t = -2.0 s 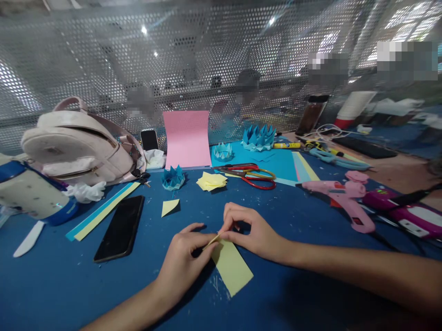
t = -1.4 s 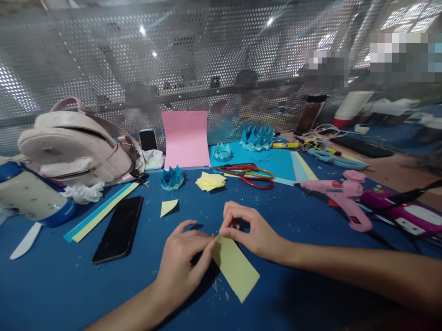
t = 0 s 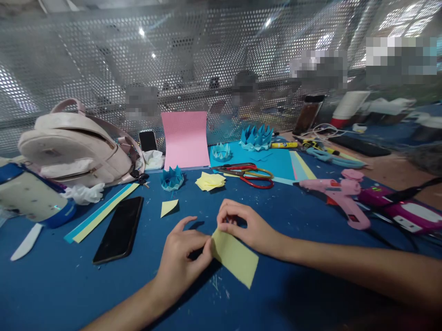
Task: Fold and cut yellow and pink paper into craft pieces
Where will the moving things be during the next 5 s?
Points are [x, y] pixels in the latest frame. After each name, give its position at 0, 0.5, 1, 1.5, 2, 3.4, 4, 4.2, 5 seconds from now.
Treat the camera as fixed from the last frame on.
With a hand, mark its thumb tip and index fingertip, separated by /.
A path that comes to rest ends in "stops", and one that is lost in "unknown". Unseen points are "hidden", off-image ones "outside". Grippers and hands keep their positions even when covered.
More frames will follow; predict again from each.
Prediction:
yellow paper strip: [234, 257] [232, 255] [234, 252] [236, 259] [237, 261] [238, 263] [236, 258] [234, 257] [235, 245]
left hand: [210, 237]/[214, 255] [209, 226]/[219, 222] [223, 245]/[211, 225] [219, 243]/[216, 243] [219, 241]/[217, 244] [218, 243]/[218, 246] [217, 241]/[214, 241] [213, 239]/[209, 243] [210, 231]/[202, 242]
right hand: [216, 224]/[222, 229] [218, 224]/[224, 229] [216, 238]/[218, 230] [219, 243]/[222, 248] [220, 245]/[224, 249] [220, 247]/[224, 250] [218, 241]/[220, 245] [218, 242]/[222, 243] [219, 238]/[228, 238]

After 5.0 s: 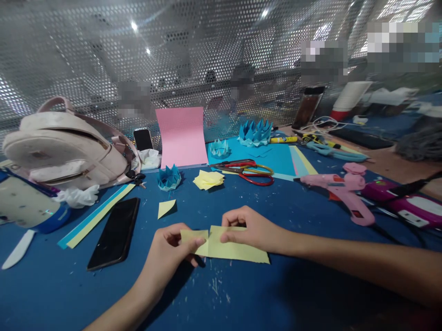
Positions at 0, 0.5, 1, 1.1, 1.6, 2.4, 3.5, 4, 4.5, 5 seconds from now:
yellow paper strip: [235, 248] [233, 242] [230, 235] [229, 239] [233, 247] [234, 244] stops
small yellow paper square: [195, 242] [194, 234] [180, 223] stops
left hand: [208, 234]/[200, 245] [202, 231]/[198, 241] [176, 210]/[177, 201] [176, 212]/[180, 202] [230, 294]/[231, 259] [218, 279]/[216, 240] [213, 275]/[216, 240] [213, 268]/[217, 239] [204, 260]/[216, 242] [207, 262]/[216, 243]
right hand: [217, 241]/[228, 240] [218, 236]/[227, 233] [219, 222]/[220, 222] [220, 225]/[216, 219] [223, 229]/[220, 226] [220, 231]/[213, 230] [228, 234]/[220, 238] [226, 240]/[221, 237] [225, 238]/[221, 235] [223, 234]/[215, 228]

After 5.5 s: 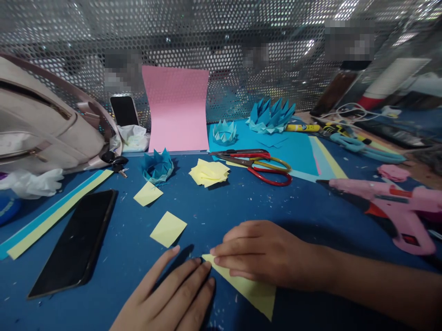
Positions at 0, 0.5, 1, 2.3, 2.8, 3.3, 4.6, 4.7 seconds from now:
yellow paper strip: [251, 289] [251, 290] [251, 290] [250, 290] [249, 289] [249, 291] [252, 299] [252, 299]
left hand: [203, 311]/[214, 285] [208, 317]/[212, 280] [199, 305]/[213, 272] outside/[207, 260] outside/[206, 262] outside/[205, 267] outside/[209, 269] outside/[210, 268]
right hand: [231, 271]/[218, 264] [231, 272]/[220, 266] [231, 272]/[219, 268] [233, 273]/[217, 269] [236, 271]/[217, 268] [236, 273]/[216, 269] [235, 283]/[216, 275] [234, 282]/[216, 275]

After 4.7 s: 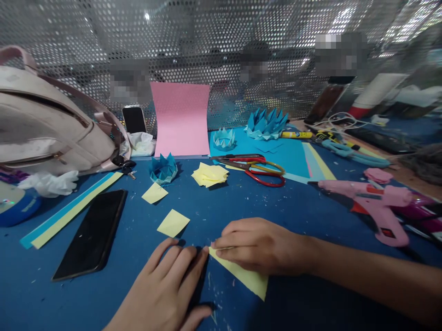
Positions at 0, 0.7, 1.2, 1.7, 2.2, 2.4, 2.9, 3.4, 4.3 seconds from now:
yellow paper strip: [246, 275] [245, 275] [246, 275] [247, 281] [247, 273] [248, 283] [246, 290] [254, 291] [227, 270]
left hand: [214, 307]/[211, 253] [217, 313]/[216, 260] outside/[227, 258] outside/[225, 264] outside/[228, 270] outside/[229, 275] outside/[228, 282] outside/[232, 293] [208, 248]/[206, 260]
right hand: [230, 261]/[216, 257] [230, 261]/[216, 257] [229, 262]/[217, 258] [222, 272]/[209, 253] [256, 258]/[239, 248] [246, 282]/[224, 256] [238, 282]/[214, 256] [242, 266]/[239, 259] [232, 245]/[230, 249]

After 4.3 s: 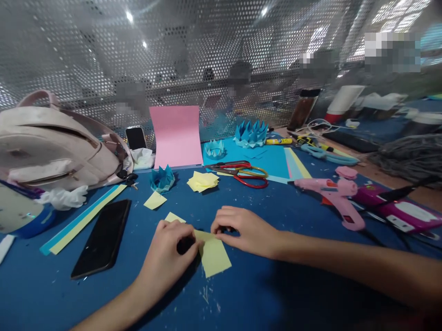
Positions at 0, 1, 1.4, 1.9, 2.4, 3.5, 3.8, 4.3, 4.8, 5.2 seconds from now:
yellow paper strip: [213, 254] [214, 253] [213, 251] [210, 255] [210, 258] [195, 245] [195, 251] [199, 250] [184, 244] [170, 235]
left hand: [198, 238]/[197, 247] [195, 241]/[204, 241] [201, 265]/[212, 263] [198, 270]/[208, 267] [188, 287]/[208, 281] [197, 250]/[193, 249] [198, 253]/[191, 254] [201, 251]/[198, 247] [200, 247]/[190, 240] [185, 238]/[185, 238]
right hand: [217, 234]/[216, 238] [219, 242]/[222, 239] [218, 248]/[215, 239] [210, 253]/[201, 241] [219, 240]/[225, 242] [195, 236]/[202, 222] [192, 240]/[198, 233] [199, 235]/[209, 241] [252, 175]/[248, 172] [244, 185]/[252, 187]

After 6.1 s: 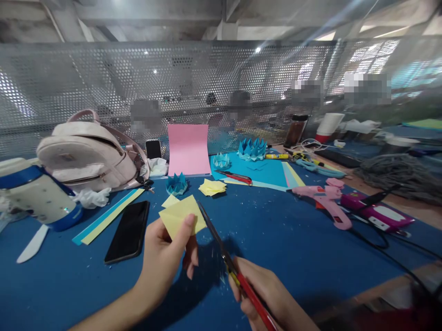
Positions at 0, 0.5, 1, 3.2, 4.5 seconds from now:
left hand: [199, 211]/[193, 247] [196, 213]/[193, 249] [196, 212]/[194, 249] [197, 212]/[194, 251] [201, 217]/[195, 258]
right hand: [229, 292]/[240, 299] [233, 292]/[241, 303] [245, 299]/[241, 306] unknown

